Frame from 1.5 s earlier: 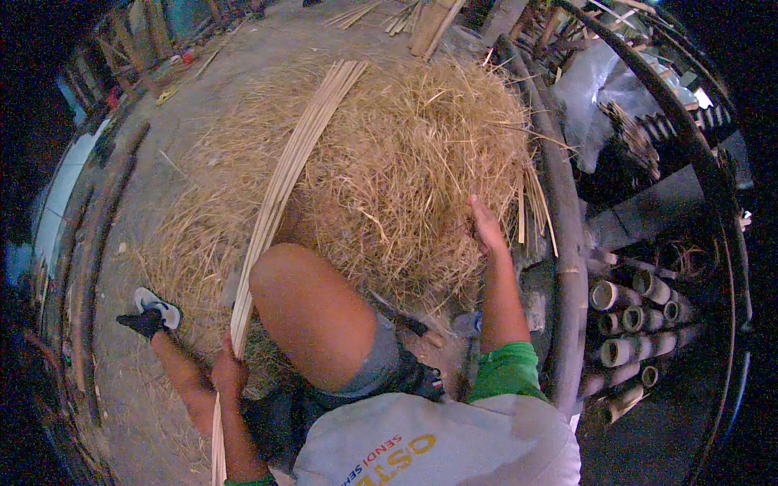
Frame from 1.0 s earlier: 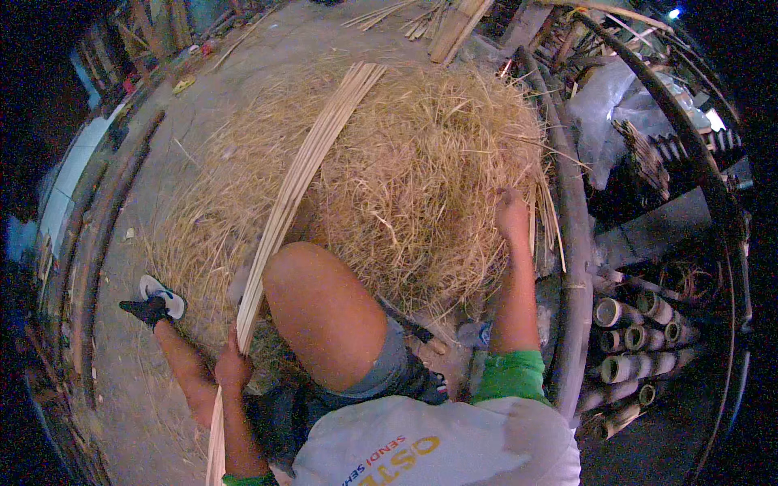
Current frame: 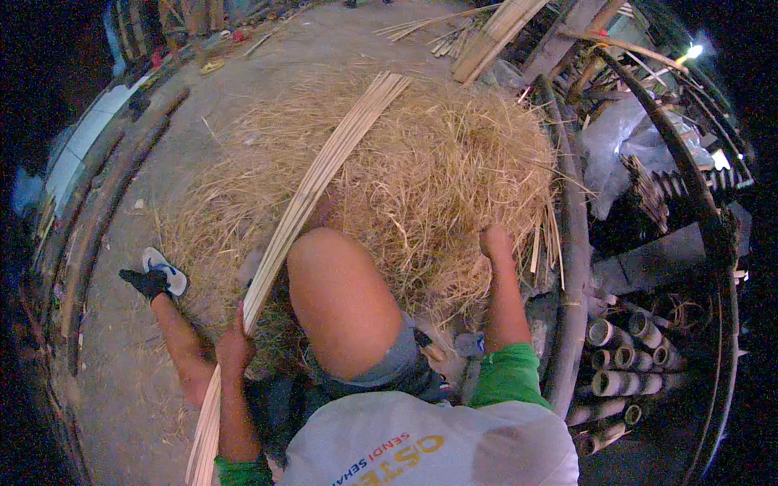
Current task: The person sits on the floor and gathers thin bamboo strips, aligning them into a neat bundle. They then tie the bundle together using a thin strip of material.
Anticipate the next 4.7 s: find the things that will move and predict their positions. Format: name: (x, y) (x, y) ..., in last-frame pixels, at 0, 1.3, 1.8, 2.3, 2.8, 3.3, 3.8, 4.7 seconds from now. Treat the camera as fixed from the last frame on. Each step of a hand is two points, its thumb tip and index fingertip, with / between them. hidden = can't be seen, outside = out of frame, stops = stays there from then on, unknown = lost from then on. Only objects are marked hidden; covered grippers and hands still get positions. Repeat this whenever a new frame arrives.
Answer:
bundle of long bamboo strips: (275, 258) (271, 261) (282, 245) (280, 246) (276, 255) (271, 261) (265, 264) (260, 267)
few thin bamboo shavings: hidden (457, 216) (465, 212) (475, 207) (488, 200) (440, 227) hidden hidden
right hand: (482, 232)/(486, 233) (446, 236)/(452, 247) (439, 247)/(446, 250) (516, 255)/(516, 246) (476, 232)/(467, 226) (440, 245)/(439, 244) (434, 256)/(437, 255) (455, 259)/(462, 253)

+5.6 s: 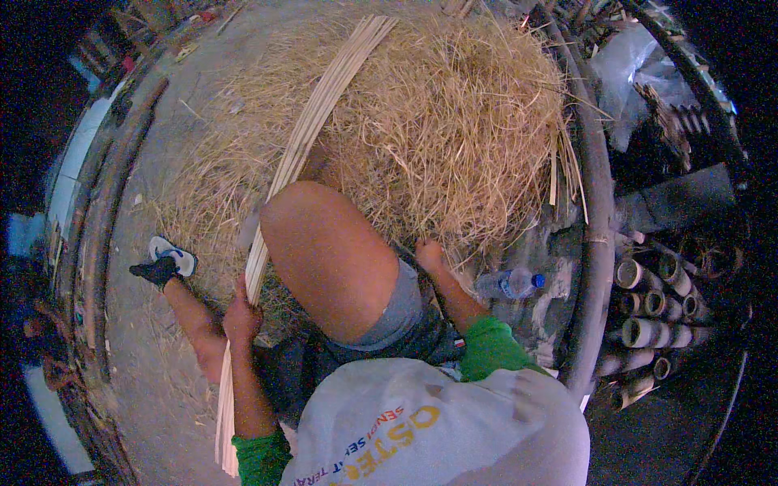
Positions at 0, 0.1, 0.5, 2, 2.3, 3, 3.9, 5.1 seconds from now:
bundle of long bamboo strips: (260, 241) (260, 241) (265, 241) (258, 255) (218, 260) (250, 274) (259, 271) (263, 266)
thin bamboo tying strip: hidden (424, 220) (447, 172) (331, 280) (283, 267) (235, 235) (240, 251) (244, 241)
left hand: (256, 308)/(238, 272) (256, 309)/(238, 273) (257, 304)/(241, 271) (264, 257)/(254, 247) (243, 248)/(234, 238) (268, 271)/(253, 261) (272, 274)/(252, 258) (277, 278)/(253, 257)
right hand: (415, 239)/(422, 243) (420, 235)/(424, 239) (441, 219)/(431, 222) (332, 248)/(330, 243) (268, 251)/(264, 247) (256, 249)/(255, 249) (265, 268)/(264, 269) (268, 268)/(268, 268)

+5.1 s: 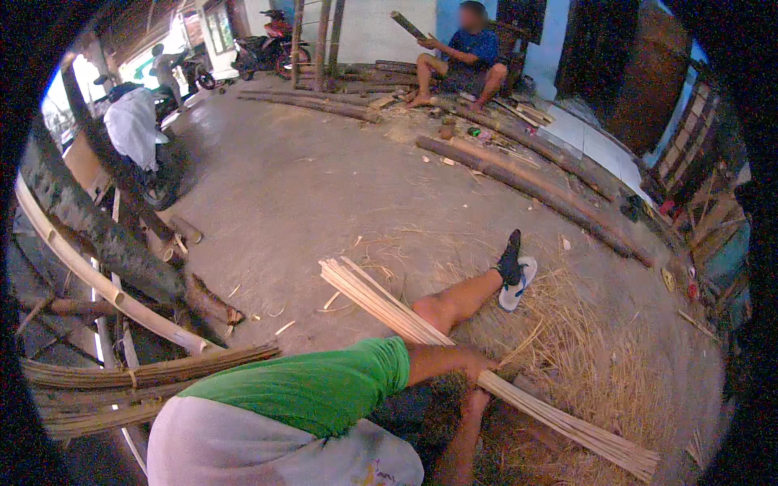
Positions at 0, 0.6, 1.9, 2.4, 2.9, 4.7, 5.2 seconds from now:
thin bamboo tying strip: (508, 358) (474, 370) (470, 386) (491, 390) (487, 402) (493, 402) (497, 395)
left hand: (471, 388)/(494, 368) (463, 378)/(496, 362) (466, 373)/(494, 372) (484, 386)/(495, 379) (483, 390)/(500, 385) stops
right hand: (477, 376)/(476, 374) (473, 364)/(473, 358) (474, 374)/(465, 380) (481, 387)/(476, 388) (471, 416)/(474, 423) (495, 413)/(499, 412) (497, 403)/(495, 405)

